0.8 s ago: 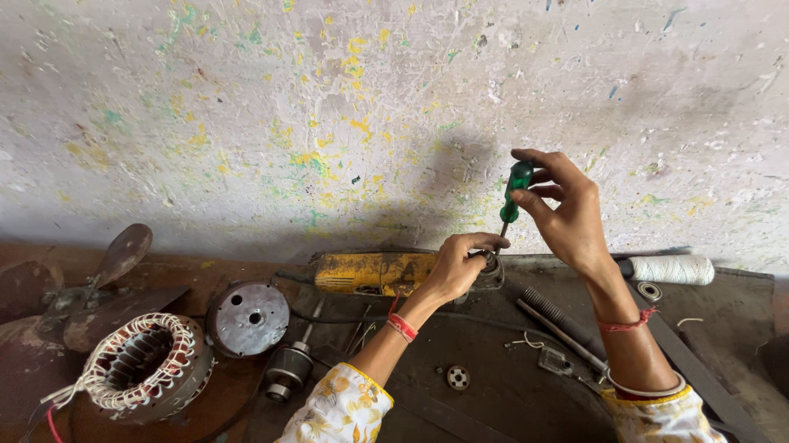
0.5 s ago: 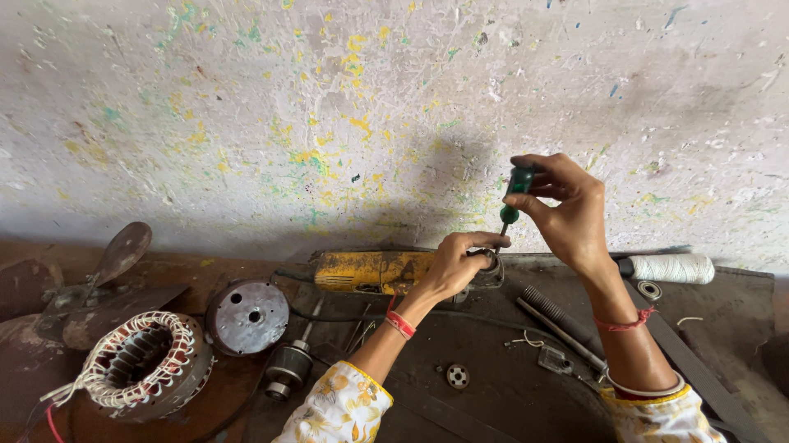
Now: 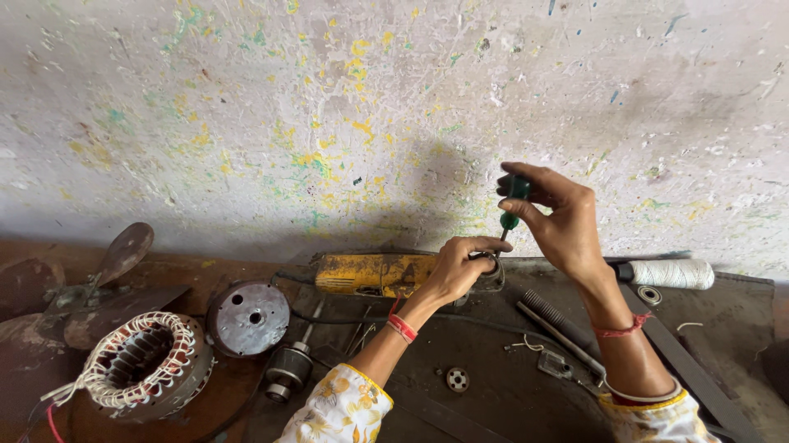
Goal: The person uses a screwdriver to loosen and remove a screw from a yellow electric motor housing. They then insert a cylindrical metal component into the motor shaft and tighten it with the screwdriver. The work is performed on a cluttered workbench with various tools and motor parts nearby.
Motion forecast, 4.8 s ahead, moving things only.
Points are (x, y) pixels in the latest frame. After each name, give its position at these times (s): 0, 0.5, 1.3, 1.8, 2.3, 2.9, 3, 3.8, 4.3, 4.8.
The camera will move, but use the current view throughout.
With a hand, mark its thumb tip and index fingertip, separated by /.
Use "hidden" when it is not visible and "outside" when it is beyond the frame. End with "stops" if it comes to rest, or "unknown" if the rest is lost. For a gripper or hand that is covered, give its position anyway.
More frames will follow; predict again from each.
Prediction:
green-handled screwdriver: (510, 215) (504, 216) (506, 215) (506, 211) (508, 212) (504, 214) (507, 213) (509, 199) (494, 207) (494, 210)
left hand: (490, 265)/(507, 250) (482, 263)/(503, 249) (482, 263)/(505, 249) (483, 263)/(504, 248) (483, 266)/(505, 250) (483, 266)/(504, 253) (483, 266)/(504, 252) (456, 242)/(473, 230) (455, 245)/(468, 231) (452, 248)/(465, 235)
right hand: (506, 206)/(506, 166) (509, 208)/(503, 167) (509, 200)/(506, 165) (511, 195)/(509, 153) (505, 195)/(511, 160) (505, 197)/(499, 165) (505, 196)/(504, 163) (530, 178)/(538, 139) (504, 191)/(510, 153) (500, 196)/(504, 157)

